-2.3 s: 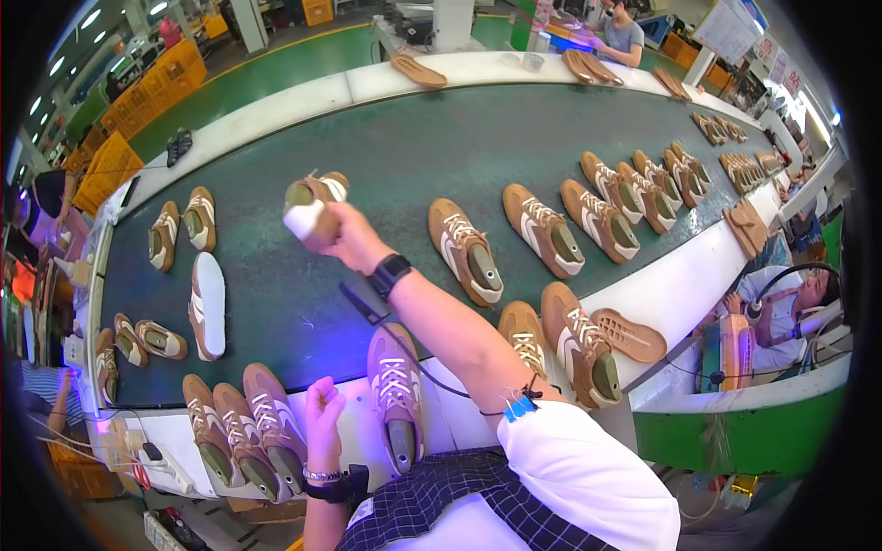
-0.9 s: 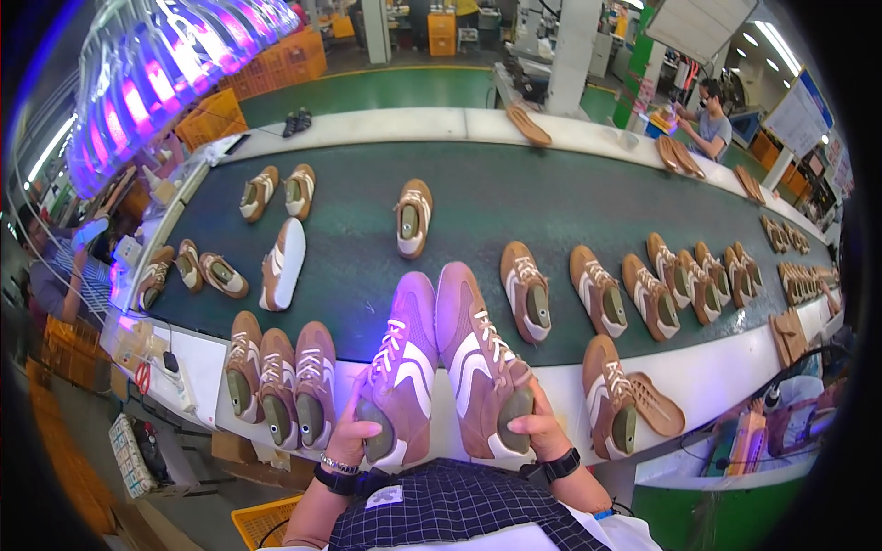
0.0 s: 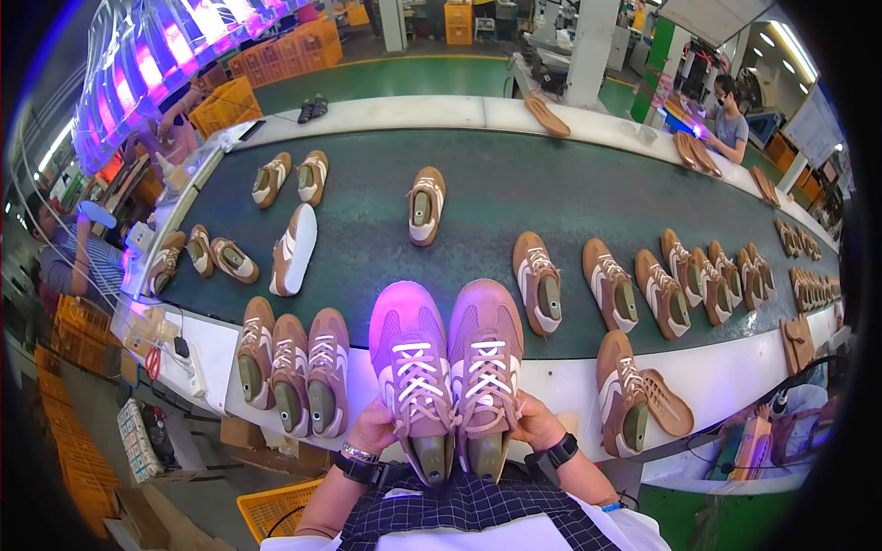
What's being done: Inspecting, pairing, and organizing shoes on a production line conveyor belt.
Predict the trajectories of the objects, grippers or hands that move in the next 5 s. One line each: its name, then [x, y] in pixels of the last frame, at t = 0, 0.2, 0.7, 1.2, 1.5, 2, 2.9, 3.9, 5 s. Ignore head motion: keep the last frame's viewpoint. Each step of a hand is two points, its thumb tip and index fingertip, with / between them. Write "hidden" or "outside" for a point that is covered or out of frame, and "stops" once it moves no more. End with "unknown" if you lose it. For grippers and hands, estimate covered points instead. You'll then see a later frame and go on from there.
tan sneaker with white stripes: [413, 375] [414, 372] [382, 359] [387, 355] [389, 357] [389, 357] [396, 370] [336, 260] [336, 260]
tan sneaker with white stripes: [485, 372] [490, 369] [534, 348] [533, 352] [530, 353] [528, 356] [525, 381] [450, 179] [450, 174]
tan sneaker with white stripes: [536, 282] [536, 282] [536, 282] [536, 282] [536, 282] [536, 282] [536, 282] [536, 282] [442, 378]
left hand: [394, 410]/[412, 378] [393, 408]/[407, 369] [366, 366]/[364, 339] [369, 360]/[372, 340] [371, 362]/[373, 341] [372, 363]/[376, 344] [369, 363]/[382, 346] [379, 369]/[391, 369] [419, 388]/[403, 365]
right hand: [510, 409]/[474, 378] [513, 404]/[483, 371] [543, 361]/[536, 337] [542, 361]/[534, 342] [538, 362]/[531, 345] [535, 363]/[527, 348] [540, 386]/[525, 370] [468, 193]/[461, 194] [470, 388]/[473, 360]

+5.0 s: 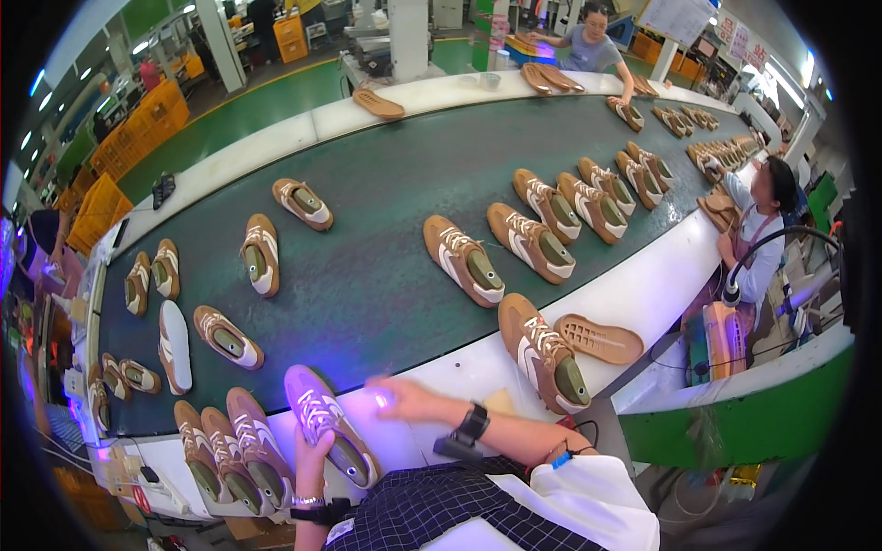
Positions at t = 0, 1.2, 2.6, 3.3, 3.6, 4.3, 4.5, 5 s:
tan sneaker with white stripes: [331, 424] [293, 425] [283, 425] stops
tan sneaker with white stripes: [463, 259] [332, 412] [318, 403] stops
tan sneaker with white stripes: [531, 242] [531, 242] [531, 242] [531, 242] [531, 242] [499, 247] [495, 244] [393, 381]
left hand: [330, 432]/[312, 414] [303, 444]/[269, 424] [362, 442]/[364, 409] [378, 452]/[372, 412] [360, 449]/[348, 434] [355, 450]/[349, 440] [357, 448]/[352, 434] [349, 453]/[315, 421]
right hand: [372, 416]/[366, 386] [361, 444]/[356, 431] [404, 399]/[401, 399] [401, 402]/[395, 400] [414, 344]/[412, 338] [519, 269]/[528, 255] [504, 254]/[515, 254] [431, 399]/[437, 376]

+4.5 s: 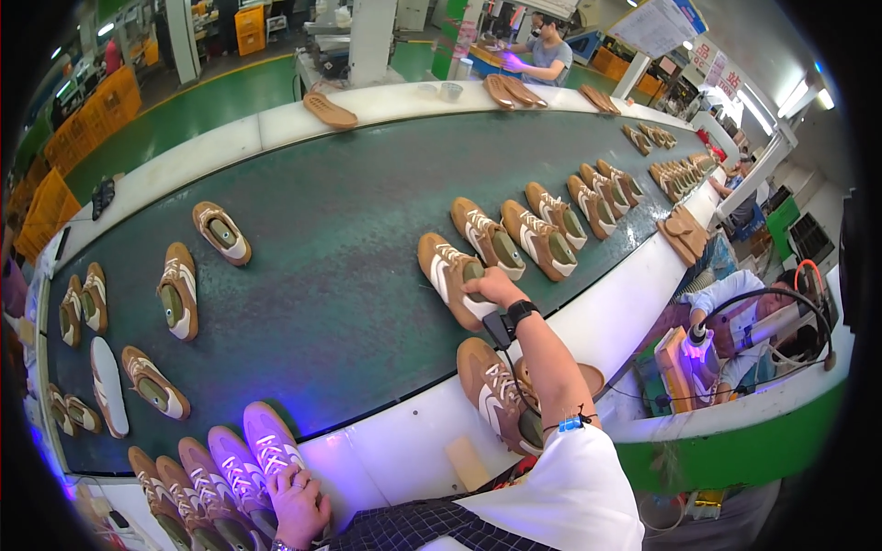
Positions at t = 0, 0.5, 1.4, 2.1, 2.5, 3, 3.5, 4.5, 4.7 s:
tan sneaker with white stripes: [241, 474] [241, 474] [241, 474] [241, 474] [241, 474] [261, 477] [231, 478] [223, 477] [223, 477]
tan sneaker with white stripes: [274, 449] [274, 449] [274, 449] [274, 449] [274, 449] [297, 460] [263, 467] stops
tan sneaker with white stripes: [458, 281] [363, 428] [330, 460] [331, 463] [332, 459] [340, 454] [301, 480] hidden hidden
tan sneaker with white stripes: [488, 237] [488, 237] [488, 237] [488, 237] [488, 237] [488, 237] [488, 237] [462, 241] [459, 241]
tan sneaker with white stripes: [156, 495] [156, 495] [156, 495] [156, 495] [165, 493] [179, 505] [165, 516] hidden hidden
tan sneaker with white stripes: [185, 503] [185, 503] [185, 503] [185, 503] [185, 503] [206, 502] [181, 496] [170, 489] [170, 489]
tan sneaker with white stripes: [211, 489] [211, 489] [211, 489] [211, 489] [211, 489] [230, 484] [202, 482] [192, 480] [192, 480]
left hand: [325, 498]/[318, 485] [318, 503]/[279, 476] [315, 514]/[288, 508] [247, 521]/[222, 514] [191, 520]/[164, 519] [207, 532]/[182, 521] [190, 542]/[172, 531] [281, 524]/[246, 511] [281, 531]/[248, 516]
right hand: [465, 289]/[476, 286] [397, 450]/[400, 423] [334, 512]/[352, 461] [338, 492]/[353, 456] [334, 495]/[352, 453] [333, 482]/[354, 450] [285, 508]/[316, 474] [474, 260]/[490, 248] [474, 266]/[483, 247]

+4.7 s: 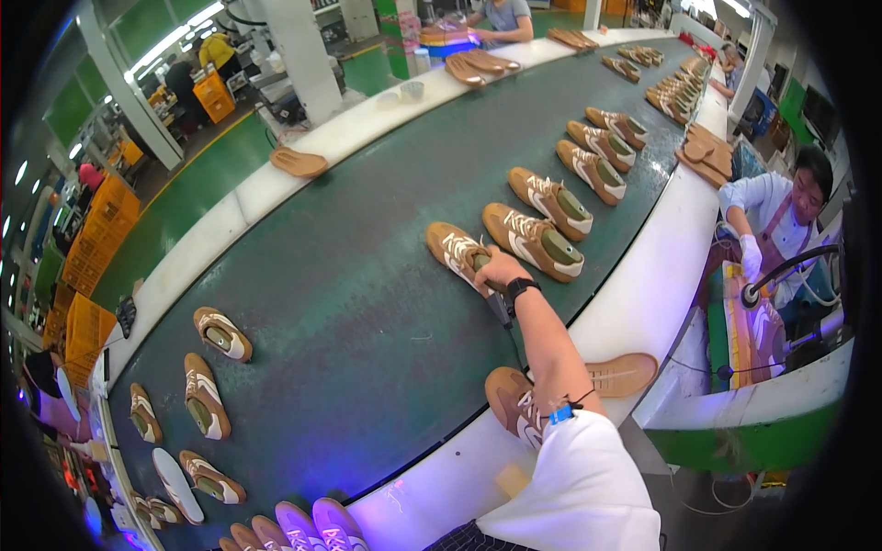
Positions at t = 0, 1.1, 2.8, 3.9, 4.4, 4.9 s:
tan sneaker with white stripes: hidden [363, 531] [350, 521] [306, 530] stops
tan sneaker with white stripes: [462, 256] [382, 487] [384, 497] [403, 497] stops
left hand: outside outside/[347, 534] [352, 547]/[349, 516] [297, 538]/[292, 519] [300, 537]/[295, 518] [305, 540]/[297, 521]
right hand: [482, 282]/[488, 255] [430, 512]/[417, 467] [414, 495]/[389, 486] [413, 501]/[403, 474] stops

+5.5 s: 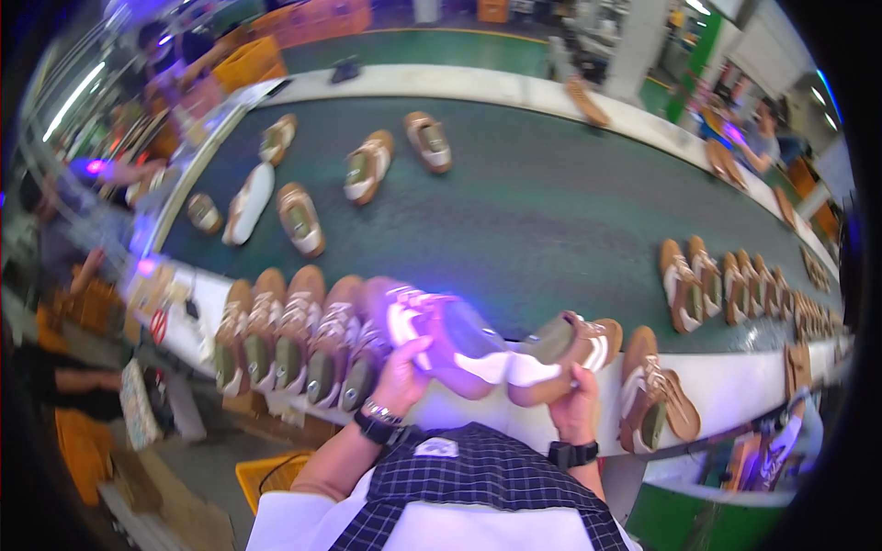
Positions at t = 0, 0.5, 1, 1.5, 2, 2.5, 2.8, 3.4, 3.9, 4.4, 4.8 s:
tan sneaker with white stripes: [365, 361] [365, 361] [365, 361] [389, 358] [389, 363] [445, 329] [469, 339] [426, 322] [411, 325] stops
tan sneaker with white stripes: [434, 335] [445, 378] [439, 388] stops
tan sneaker with white stripes: [562, 360] [527, 386] [531, 381] [533, 380] [537, 365] [532, 342] [536, 338] [546, 330] [548, 339] stops
left hand: [427, 341]/[430, 319] [424, 392]/[443, 397] [411, 410]/[406, 387] [406, 395]/[375, 368] [389, 397]/[382, 355] [409, 392]/[419, 328] [444, 352]/[466, 312] [417, 346]/[431, 324] [395, 328]/[399, 310] [403, 328]/[409, 312] [405, 327]/[412, 312]
right hand: [575, 366]/[562, 348] [543, 389]/[521, 383] [545, 387]/[521, 382] [549, 387]/[524, 383] [556, 385]/[526, 375] [549, 382]/[511, 360] unknown

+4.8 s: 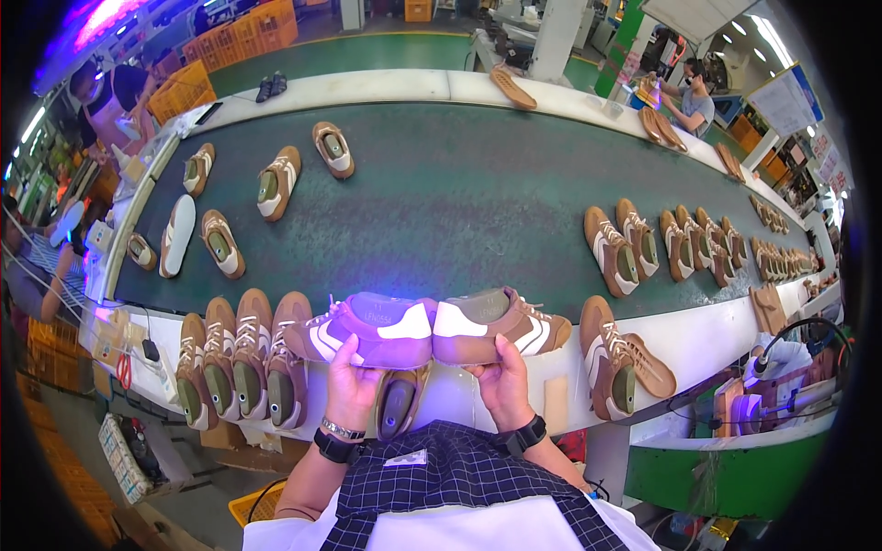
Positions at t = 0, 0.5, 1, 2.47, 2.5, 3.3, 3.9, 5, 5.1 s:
tan sneaker with white stripes: [364, 332] [363, 330] [363, 331] [316, 239] stops
tan sneaker with white stripes: [401, 395] [401, 395] [401, 395] [401, 395] [401, 395] [410, 357] [341, 356] stops
tan sneaker with white stripes: [500, 328] [501, 327] [501, 329] [499, 353] [498, 348] [412, 161] stops
tan sneaker with white stripes: [611, 251] [611, 251] [611, 251] [611, 251] [611, 251] [611, 251] [596, 241] [440, 302] [441, 298]
left hand: [352, 334]/[358, 318] [353, 335]/[358, 319] [354, 336]/[359, 319] [347, 347]/[331, 324] [351, 352]/[335, 329] [405, 406]/[381, 354] [348, 401]/[310, 371] [439, 384]/[403, 334] [439, 373]/[397, 333]
right hand: [502, 336]/[483, 326] [503, 336]/[485, 324] [502, 337]/[485, 327] [526, 353]/[494, 347] [522, 344]/[490, 338] [480, 272]/[484, 271] [596, 272]/[610, 271] [612, 253]/[625, 251] [626, 251]/[640, 253]

